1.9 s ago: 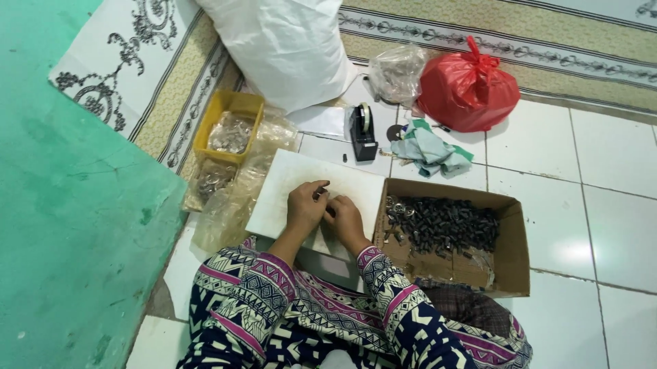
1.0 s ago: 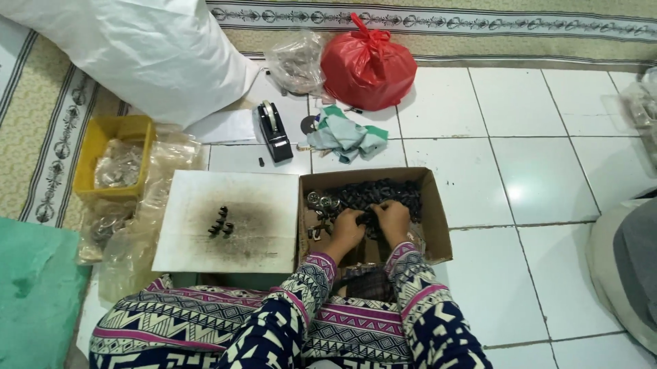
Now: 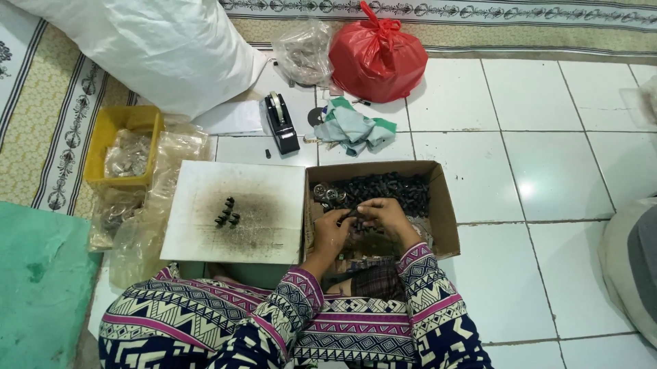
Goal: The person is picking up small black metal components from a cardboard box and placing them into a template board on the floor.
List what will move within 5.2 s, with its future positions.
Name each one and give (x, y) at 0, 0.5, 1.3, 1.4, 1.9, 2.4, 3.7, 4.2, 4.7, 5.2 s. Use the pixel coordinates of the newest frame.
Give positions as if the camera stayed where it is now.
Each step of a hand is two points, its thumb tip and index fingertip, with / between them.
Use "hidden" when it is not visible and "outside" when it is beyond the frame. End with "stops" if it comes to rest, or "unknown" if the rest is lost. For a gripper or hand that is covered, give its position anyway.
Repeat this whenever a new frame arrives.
small black metal component: (353, 213) (350, 210) (335, 210) (334, 212) (319, 201) (249, 207) (243, 210) stops
left hand: (351, 216)/(350, 209) (348, 212)/(347, 207) (331, 217)/(330, 209) (330, 217)/(329, 210) (313, 209)/(314, 201) (234, 205)/(237, 195) (327, 208)/(330, 198) (369, 210)/(370, 200) (356, 212)/(357, 205) (348, 215)/(346, 211)
right hand: (358, 209)/(359, 207) (356, 208)/(356, 207) (341, 210)/(338, 207) (338, 212)/(336, 209) (316, 208)/(318, 200) (245, 213)/(246, 205) (355, 197)/(352, 188) (383, 192)/(386, 189) (365, 206)/(365, 204) (354, 208)/(354, 208)

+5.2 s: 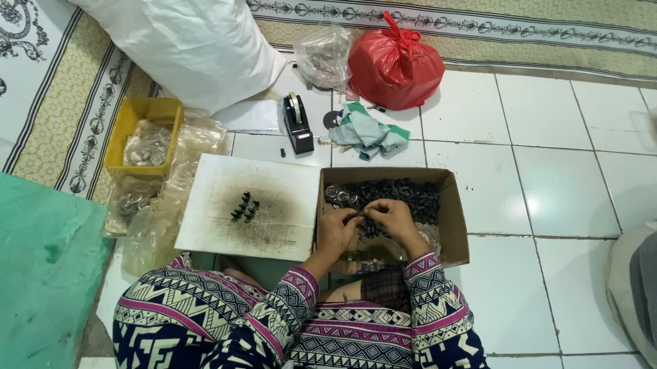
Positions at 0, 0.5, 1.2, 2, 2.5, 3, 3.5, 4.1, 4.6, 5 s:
small black metal component: (361, 212) (359, 212) (341, 213) (263, 196) (261, 191) (259, 195) stops
small black metal component: hidden hidden hidden hidden hidden hidden hidden hidden (369, 206) (344, 217)
left hand: (358, 215)/(357, 211) (350, 221)/(348, 214) (336, 221)/(335, 214) (252, 189)/(253, 179) (251, 183)/(252, 174) (288, 192)/(290, 181) (370, 216)/(373, 211) (379, 206)/(376, 203) (371, 209)/(367, 201) (338, 225)/(338, 215)
right hand: (364, 209)/(365, 209) (359, 209)/(360, 207) (345, 212)/(341, 209) (263, 197)/(262, 192) (256, 198)/(255, 192) (309, 198)/(303, 187) (396, 215)/(395, 207) (390, 203)/(389, 197) (379, 207)/(380, 202) (346, 218)/(348, 215)

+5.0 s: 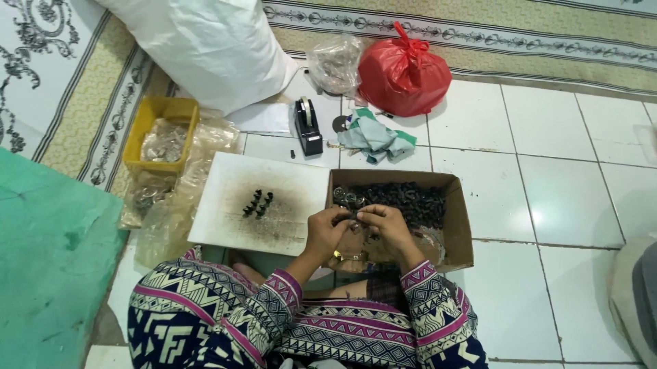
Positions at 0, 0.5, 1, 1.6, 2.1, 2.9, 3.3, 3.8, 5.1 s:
small black metal component: (354, 215) (346, 218) (339, 222) (305, 200) (268, 185) stops
small black metal component: hidden hidden hidden hidden hidden hidden hidden (399, 207) (345, 216)
left hand: (349, 222)/(350, 213) (340, 225)/(339, 215) (337, 229)/(336, 220) (282, 188)/(285, 178) (261, 174)/(266, 167) (312, 181)/(315, 172) (379, 207)/(382, 202) (387, 211)/(390, 200) (342, 224)/(340, 215)
right hand: (358, 216)/(359, 213) (346, 219)/(347, 215) (343, 226)/(342, 220) (303, 203)/(306, 193) (271, 186)/(270, 180) (345, 185)/(341, 176) (406, 215)/(407, 207) (400, 210)/(403, 203) (349, 217)/(349, 213)

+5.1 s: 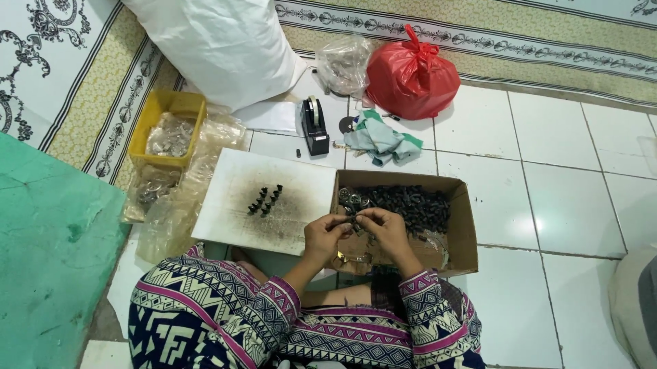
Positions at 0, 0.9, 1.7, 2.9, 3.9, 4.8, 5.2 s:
small black metal component: (352, 218) (341, 215) (287, 208) (276, 210) stops
small black metal component: hidden hidden hidden hidden (369, 215) (323, 222) (311, 228)
left hand: (350, 226)/(348, 217) (337, 222)/(337, 216) (267, 209)/(269, 202) (368, 215)/(371, 207) (364, 216)/(366, 211) (315, 229)/(316, 220) (305, 235)/(307, 227)
right hand: (358, 219)/(358, 215) (341, 220)/(342, 212) (281, 212)/(283, 204) (393, 212)/(391, 205) (369, 216)/(371, 209) (325, 219)/(325, 214) (311, 230)/(310, 225)

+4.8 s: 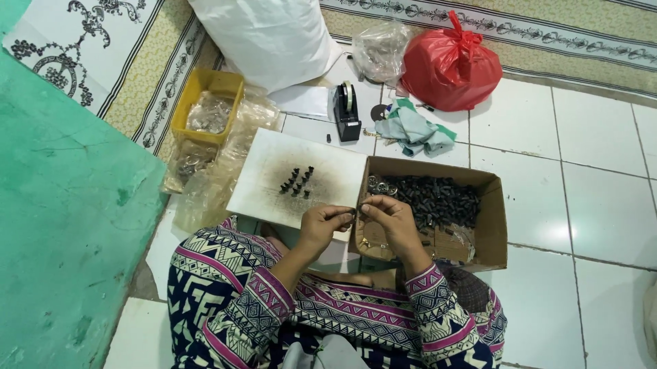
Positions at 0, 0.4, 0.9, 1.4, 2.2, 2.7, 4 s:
small black metal component: (356, 210) (344, 215) (322, 188) (314, 186) stops
left hand: (349, 216)/(350, 208) (338, 222)/(341, 214) (316, 193)/(319, 185) (303, 182)/(306, 172) (337, 187)/(341, 175) (413, 196)/(418, 190) (411, 211)/(418, 208)
right hand: (362, 207)/(361, 202) (347, 217)/(345, 212) (319, 196)/(321, 181) (316, 191)/(317, 184) (351, 192)/(347, 184) (444, 206)/(451, 197) (423, 215)/(422, 210)

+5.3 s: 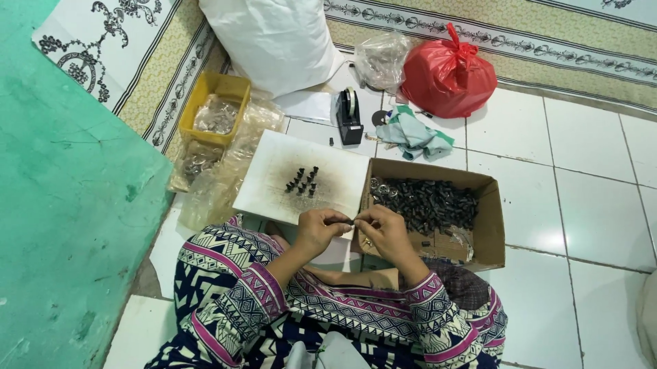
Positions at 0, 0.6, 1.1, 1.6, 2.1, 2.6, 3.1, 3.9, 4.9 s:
small black metal component: (351, 221) (337, 220) (325, 191) (319, 175) stops
small black metal component: hidden hidden hidden hidden hidden hidden hidden (427, 206) (386, 201)
left hand: (348, 227)/(347, 217) (334, 228)/(333, 218) (317, 192)/(317, 182) (311, 168)/(315, 159) (312, 169)/(315, 160) (361, 197)/(368, 189) (422, 219)/(426, 212) (415, 214)/(420, 206) (381, 207)/(384, 199)
right hand: (358, 220)/(356, 218) (340, 222)/(339, 218) (324, 192)/(329, 185) (322, 178)/(321, 173) (321, 182)/(321, 174) (391, 195)/(390, 187) (449, 213)/(448, 206) (428, 214)/(428, 207) (390, 203)/(390, 201)

